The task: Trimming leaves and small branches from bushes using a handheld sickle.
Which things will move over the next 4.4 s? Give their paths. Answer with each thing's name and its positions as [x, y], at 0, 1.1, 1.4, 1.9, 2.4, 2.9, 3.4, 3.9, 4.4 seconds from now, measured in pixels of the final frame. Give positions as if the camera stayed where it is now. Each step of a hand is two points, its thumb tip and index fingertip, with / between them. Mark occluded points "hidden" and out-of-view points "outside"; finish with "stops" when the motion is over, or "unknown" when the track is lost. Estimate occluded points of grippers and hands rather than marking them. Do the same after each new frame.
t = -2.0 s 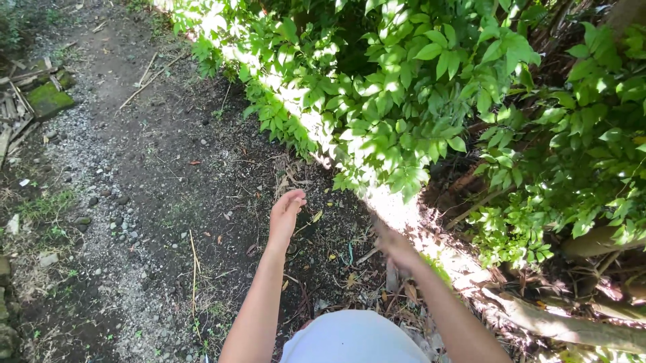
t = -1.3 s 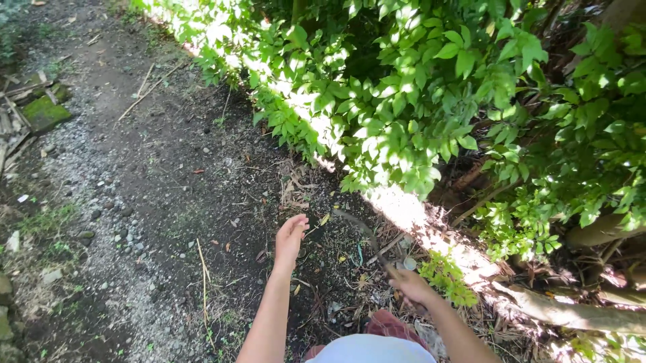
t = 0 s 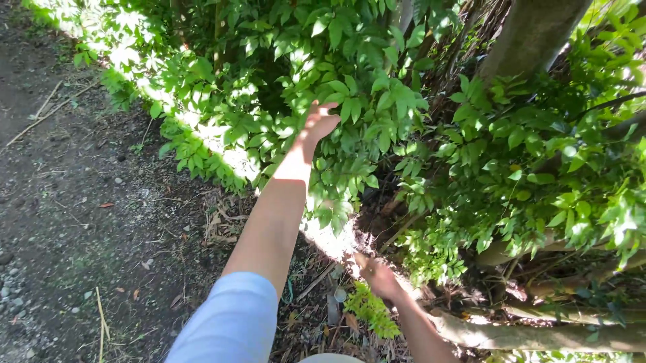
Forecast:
curved sickle with wooden handle: [353, 257] [461, 215] [369, 256] [466, 236] [364, 259] [316, 299] [456, 227] [414, 238] [312, 293]
left hand: [338, 120]/[336, 103] [301, 156]/[303, 155] [299, 167]/[299, 165] [278, 168]/[281, 168] [274, 172]/[274, 164] [279, 165]/[282, 163] [284, 166]/[286, 167] [286, 171]/[287, 168] [286, 170]/[284, 162]
right hand: [361, 271]/[366, 274] [432, 262]/[435, 260] [370, 305]/[378, 294] [417, 278]/[412, 283] [379, 298]/[379, 304] [344, 347]/[350, 341] [419, 271]/[411, 281] [406, 277]/[406, 286] [348, 349]/[348, 340]

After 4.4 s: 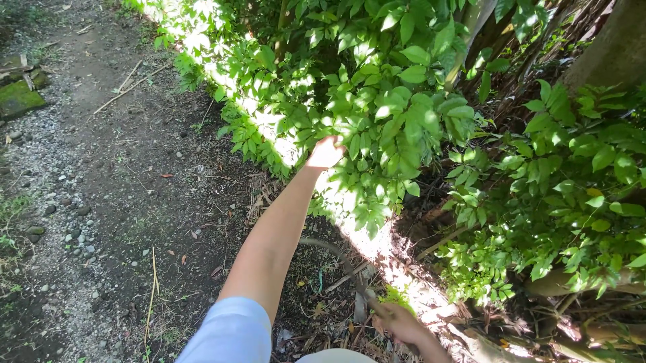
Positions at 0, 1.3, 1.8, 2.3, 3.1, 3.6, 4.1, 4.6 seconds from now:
curved sickle with wooden handle: [349, 266] [350, 160] [491, 191] [519, 238] [517, 240] [443, 234] [330, 279] [445, 239]
left hand: [343, 147]/[341, 140] [325, 161]/[320, 159] [332, 158]/[328, 149] [331, 157]/[328, 150] [334, 155]/[330, 151] [336, 157]/[330, 151] [339, 158]/[335, 149] [340, 160]/[339, 148]
right hand: [378, 322]/[378, 316] [382, 226]/[378, 216] [456, 219]/[444, 232] [462, 257]/[454, 266] [452, 273]/[454, 283] [429, 292]/[437, 294] [360, 333]/[359, 313] [419, 287]/[421, 291]

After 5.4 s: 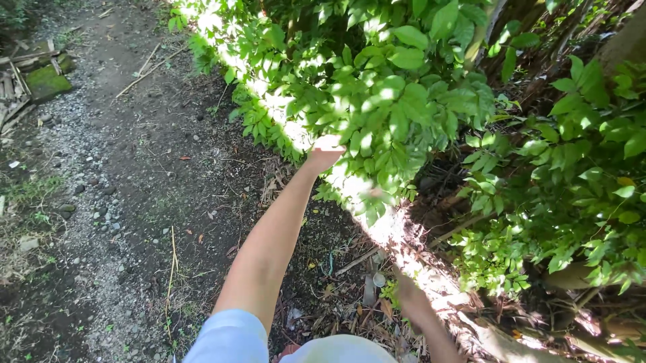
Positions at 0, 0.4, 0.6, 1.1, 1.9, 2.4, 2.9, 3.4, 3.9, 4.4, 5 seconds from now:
curved sickle with wooden handle: [392, 252] [494, 224] [499, 221] [448, 227] [494, 223] [408, 252] [427, 246] [481, 270] [407, 263] [457, 248] [480, 271]
left hand: [344, 149]/[340, 139] [340, 151]/[333, 150] [339, 149]/[327, 148] [337, 155]/[326, 164] [333, 156]/[333, 145] [335, 152]/[337, 134] [334, 152]/[341, 143] [347, 166]/[355, 156] [374, 176]/[379, 160] [361, 184]/[351, 167] [366, 164]/[369, 158]
right hand: [398, 279]/[403, 281] [466, 275]/[470, 278] [457, 271]/[459, 271] [439, 283]/[438, 282] [453, 275]/[459, 277] [402, 308]/[407, 294] [406, 305]/[412, 304] [430, 303]/[439, 308] [394, 311]/[402, 299] [434, 321]/[458, 308] [436, 338]/[452, 329]

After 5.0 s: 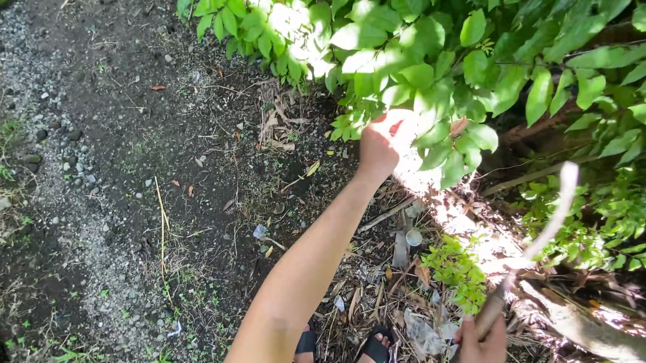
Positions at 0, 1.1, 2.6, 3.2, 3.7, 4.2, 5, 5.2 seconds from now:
curved sickle with wooden handle: [530, 252] [462, 252] [509, 255] [490, 315] outside outside [622, 226] outside
left hand: [412, 126]/[416, 118] [397, 86]/[391, 81] [334, 110]/[342, 112] [356, 215]/[361, 213] [485, 254]/[492, 253] [539, 218]/[549, 215] [629, 198]/[642, 200] outside
right hand: [469, 319]/[487, 310] [432, 340]/[447, 324] [428, 303]/[440, 299] [437, 351]/[445, 347] outside outside [584, 296]/[583, 282] [631, 319]/[637, 317]

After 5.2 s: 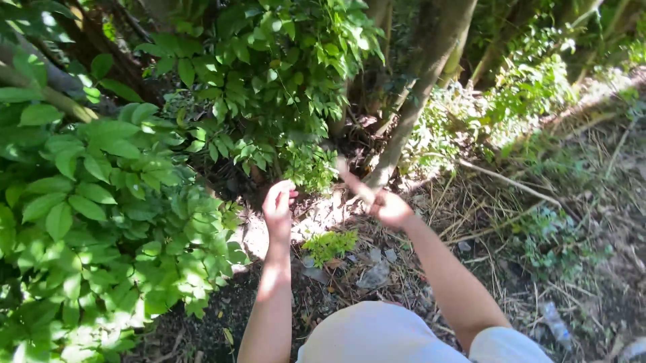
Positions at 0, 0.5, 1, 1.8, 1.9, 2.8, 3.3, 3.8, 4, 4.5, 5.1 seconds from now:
curved sickle with wooden handle: [339, 163] [326, 157] [387, 107] [347, 121] [313, 152] [374, 142] [501, 182] [437, 195] [365, 146] [335, 147] [322, 147]
left hand: [285, 189]/[290, 183] [274, 181]/[280, 173] [268, 183]/[273, 177] [270, 192]/[270, 182] [277, 192]/[278, 181] [318, 164]/[317, 147] [356, 188]/[360, 176] [347, 196]/[350, 183] [304, 193]/[306, 179] [285, 180]/[288, 171] [275, 182]/[276, 174]
right hand: [368, 210]/[370, 203] [339, 184]/[344, 194] [354, 162]/[366, 160] [328, 177]/[338, 172] [320, 198]/[329, 196] [375, 204]/[379, 199] [454, 238]/[460, 235] [410, 244]/[415, 239] [359, 213]/[364, 199] [345, 202]/[345, 204] [341, 202]/[343, 205]

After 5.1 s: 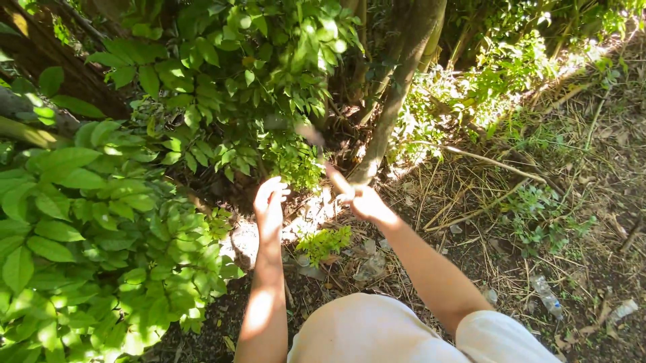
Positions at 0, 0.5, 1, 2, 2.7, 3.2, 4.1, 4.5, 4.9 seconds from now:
curved sickle with wooden handle: [317, 147] [390, 77] [305, 88] [335, 94] [360, 109] [413, 83] [390, 90] [331, 136] [330, 138]
left hand: [279, 187]/[278, 179] [271, 192]/[271, 181] [249, 197]/[248, 188] [251, 196]/[253, 188] [266, 193]/[269, 184] [280, 195]/[281, 186] [277, 189]/[276, 178] stops
right hand: [343, 196]/[345, 200] [363, 142]/[367, 146] [320, 150]/[325, 155] [338, 151]/[349, 153] [348, 178]/[357, 173] [379, 145]/[383, 147] [372, 162]/[373, 165] [366, 199]/[366, 201] [369, 186]/[370, 194]

